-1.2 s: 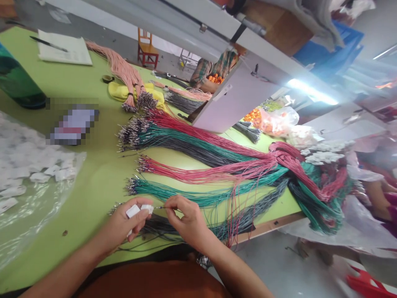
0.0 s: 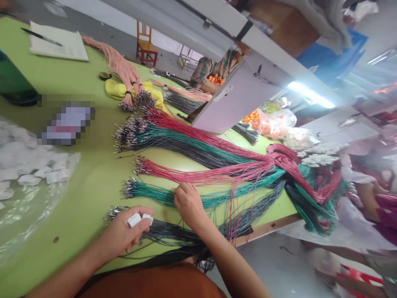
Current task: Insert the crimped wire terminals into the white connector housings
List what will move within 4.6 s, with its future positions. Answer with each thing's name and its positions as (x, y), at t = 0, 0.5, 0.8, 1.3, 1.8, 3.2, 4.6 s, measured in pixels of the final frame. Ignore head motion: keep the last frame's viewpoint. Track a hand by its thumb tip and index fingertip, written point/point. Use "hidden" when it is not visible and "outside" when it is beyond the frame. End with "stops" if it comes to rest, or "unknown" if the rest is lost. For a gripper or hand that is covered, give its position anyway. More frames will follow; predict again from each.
white connector housing: (135, 219) (133, 218) (130, 214) (131, 212) (132, 214) (131, 213) (134, 200)
green crimped wire: (179, 193) (163, 219) (171, 210) (170, 217) hidden hidden hidden
left hand: (152, 217)/(152, 213) (153, 217)/(153, 212) (149, 211)/(150, 207) (149, 209)/(149, 206) (151, 212)/(150, 208) (149, 210)/(150, 206) (139, 201)/(138, 197)
right hand: (177, 191)/(174, 195) (158, 221)/(154, 224) (167, 209)/(164, 212) (164, 212)/(162, 218) (166, 194)/(165, 200) (163, 211)/(160, 218) (172, 268)/(171, 274)

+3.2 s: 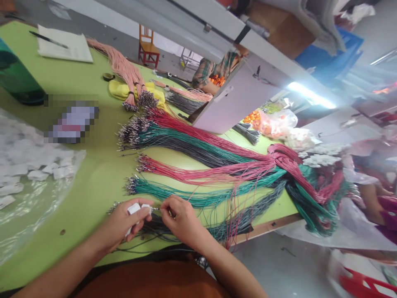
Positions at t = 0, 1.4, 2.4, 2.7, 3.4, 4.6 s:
white connector housing: (133, 209) (136, 197) (147, 211) stops
black crimped wire: hidden (179, 256) (174, 213) (173, 216) (170, 216) (167, 216)
left hand: (151, 206)/(152, 203) (141, 197)/(141, 194) (150, 208)/(153, 204) (151, 208)/(152, 208) (154, 208)/(153, 212) (155, 209)/(154, 211)
right hand: (165, 207)/(162, 214) (173, 262)/(172, 267) (168, 210)/(163, 214) (165, 212)/(163, 221) (162, 212)/(158, 218) (158, 213)/(155, 220)

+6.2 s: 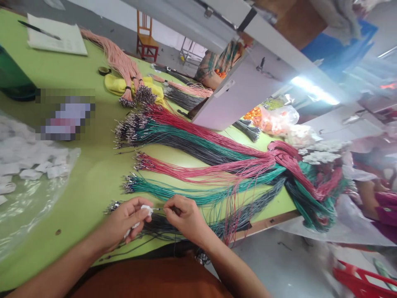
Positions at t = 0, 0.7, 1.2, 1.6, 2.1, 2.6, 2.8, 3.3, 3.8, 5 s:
white connector housing: (147, 210) (149, 211) (147, 208) (148, 208) (147, 209) (148, 209) (147, 209) (160, 219) hidden hidden
white connector housing: hidden hidden hidden hidden hidden hidden hidden hidden (125, 204) (146, 205)
white connector housing: hidden hidden hidden hidden hidden hidden hidden hidden (118, 222) (127, 228)
red crimped wire: hidden hidden (184, 177) (195, 178) (170, 206) (173, 214) (170, 213) (175, 221) hidden hidden
black crimped wire: hidden hidden hidden hidden hidden hidden hidden hidden (173, 222) (168, 209)
left hand: (151, 206)/(151, 206) (153, 208)/(152, 208) (153, 205)/(152, 205) (152, 206)/(153, 205) (152, 205)/(154, 204) (151, 206)/(153, 205) (152, 207)/(153, 207) (150, 207)/(151, 203) (130, 191)/(134, 193) (147, 200)/(149, 200)
right hand: (168, 207)/(165, 213) (165, 211)/(162, 218) (177, 179)/(175, 183) (189, 176)/(186, 178) (165, 204)/(163, 207) (168, 208)/(165, 215) (165, 208)/(162, 216) (176, 217)/(177, 223) (172, 222)/(169, 225) (163, 207)/(161, 212)

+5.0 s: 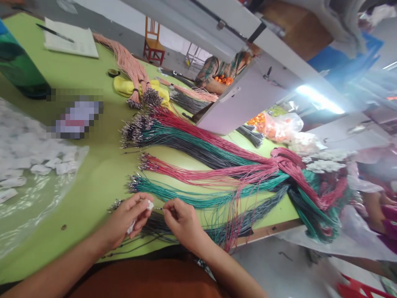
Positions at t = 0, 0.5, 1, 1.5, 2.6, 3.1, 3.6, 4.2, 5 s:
green crimped wire: hidden hidden hidden (183, 192) (177, 213) (172, 215) hidden hidden hidden
red crimped wire: hidden hidden hidden hidden hidden hidden (188, 177) (177, 207) (173, 214)
left hand: (151, 200)/(152, 201) (155, 206)/(154, 206) (155, 207)/(154, 208) (156, 207)/(155, 208) (155, 206)/(154, 206) (156, 208)/(155, 208) (156, 205)/(155, 205) stops
right hand: (166, 209)/(164, 213) (162, 211)/(159, 216) (160, 212)/(158, 218) (184, 189)/(181, 193) (172, 209)/(168, 216) (164, 212)/(159, 220) (188, 174)/(186, 178) (170, 205)/(166, 209) (167, 208)/(164, 215)

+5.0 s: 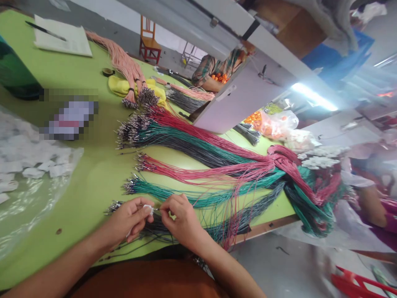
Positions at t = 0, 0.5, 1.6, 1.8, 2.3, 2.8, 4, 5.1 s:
white connector housing: hidden hidden (114, 182) (132, 197) (144, 208) (146, 204) (150, 210) (150, 209)
black crimped wire: hidden hidden hidden (144, 271) (158, 242) (177, 211) (164, 216) hidden
left hand: (153, 205)/(153, 208) (154, 208)/(154, 210) (118, 182)/(120, 174) (131, 188)/(131, 187) (147, 203)/(150, 201) (149, 200)/(151, 199) (154, 206)/(152, 215) (153, 207)/(157, 204)
right hand: (164, 208)/(162, 215) (157, 211)/(153, 216) (185, 249)/(182, 253) (155, 270)/(149, 270) (162, 240)/(156, 245) (172, 208)/(168, 212) (160, 211)/(156, 217) (166, 204)/(162, 208)

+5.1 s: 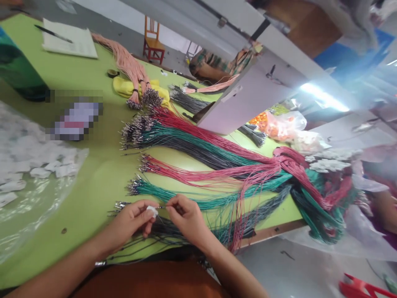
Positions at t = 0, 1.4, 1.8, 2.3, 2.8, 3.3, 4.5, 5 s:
red crimped wire: hidden (187, 180) (194, 186) (175, 207) (173, 215) (164, 216) hidden hidden
right hand: (168, 206)/(165, 210) (181, 181)/(178, 185) (187, 184)/(183, 187) (171, 204)/(168, 209) (168, 209)/(165, 216) (161, 213)/(159, 218) (204, 261)/(198, 265) (172, 225)/(171, 230)

